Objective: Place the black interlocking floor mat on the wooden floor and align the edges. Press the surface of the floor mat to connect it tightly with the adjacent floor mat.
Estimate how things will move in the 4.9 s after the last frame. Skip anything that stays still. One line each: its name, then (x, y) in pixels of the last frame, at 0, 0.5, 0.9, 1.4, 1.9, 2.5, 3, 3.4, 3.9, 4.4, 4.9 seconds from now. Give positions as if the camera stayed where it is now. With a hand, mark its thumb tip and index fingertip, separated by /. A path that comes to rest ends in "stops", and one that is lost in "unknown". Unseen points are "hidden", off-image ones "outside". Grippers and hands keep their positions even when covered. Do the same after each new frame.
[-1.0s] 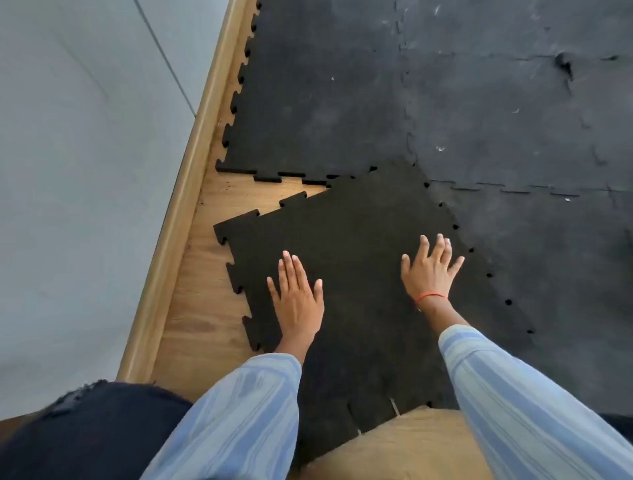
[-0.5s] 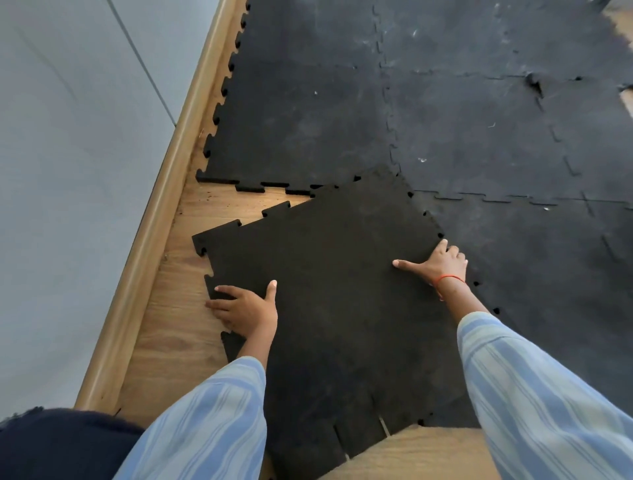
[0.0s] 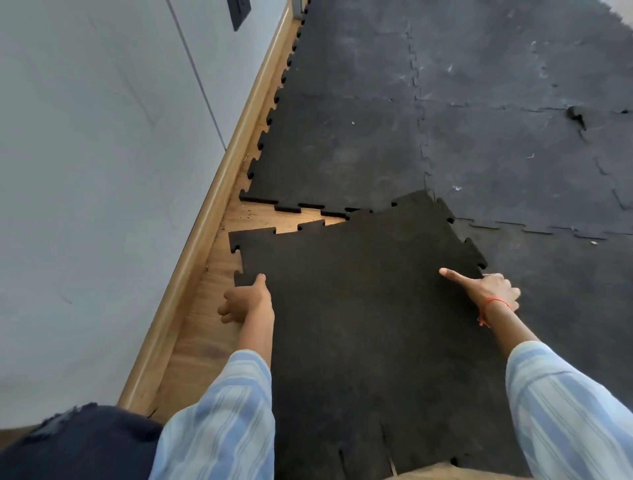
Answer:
black interlocking floor mat: (364, 322) (350, 305) (337, 313) (336, 313) (336, 304) (328, 312) (321, 309) (322, 305) (327, 305) (325, 302) (322, 299)
left hand: (259, 276)/(233, 296) (244, 219)/(221, 242) (273, 246)/(228, 247) (269, 252)/(226, 251) (253, 216)/(219, 236) (315, 257)/(271, 236) (328, 270)/(288, 240) (367, 289)/(339, 250) (363, 251)/(329, 208) (362, 244)/(341, 209) (365, 243)/(342, 210)
right hand: (440, 269)/(486, 286) (438, 278)/(460, 309) (424, 292)/(452, 315) (413, 306)/(453, 313) (417, 298)/(449, 308) (408, 303)/(443, 309) (408, 304)/(453, 297) (408, 303)/(444, 288) (406, 303)/(443, 287) (365, 380)/(399, 357) (346, 457)/(377, 381)

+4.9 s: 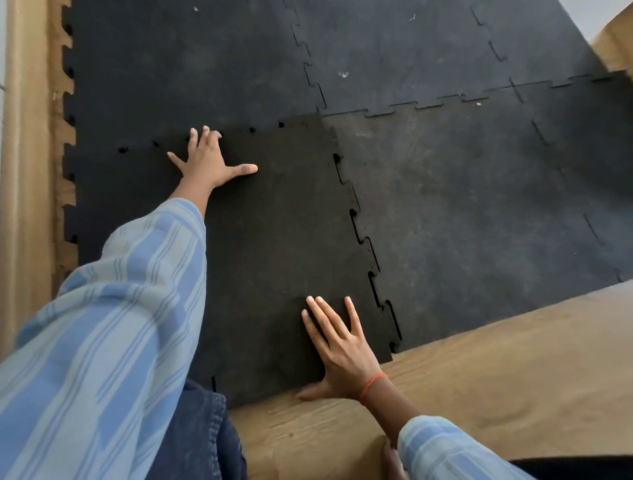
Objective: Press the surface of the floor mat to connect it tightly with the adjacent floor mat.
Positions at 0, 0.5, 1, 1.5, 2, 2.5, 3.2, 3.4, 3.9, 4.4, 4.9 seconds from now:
left hand: (257, 170)/(218, 137) (258, 169)/(217, 134) (260, 167)/(220, 137) (260, 168)/(222, 139) (259, 166)/(224, 139) (258, 166)/(222, 137) (260, 160)/(246, 132) (263, 157)/(249, 129) (237, 176)/(200, 146) (187, 192)/(122, 157) (285, 243)/(236, 189)
right hand: (298, 393)/(310, 311) (313, 377)/(323, 308) (346, 289)/(379, 258) (330, 258)/(368, 230) (313, 220)/(347, 186) (302, 169)/(326, 138) (294, 143)/(291, 121) (284, 147)/(287, 124) (268, 167)/(274, 141) (222, 209)/(235, 163) (297, 195)/(330, 164)

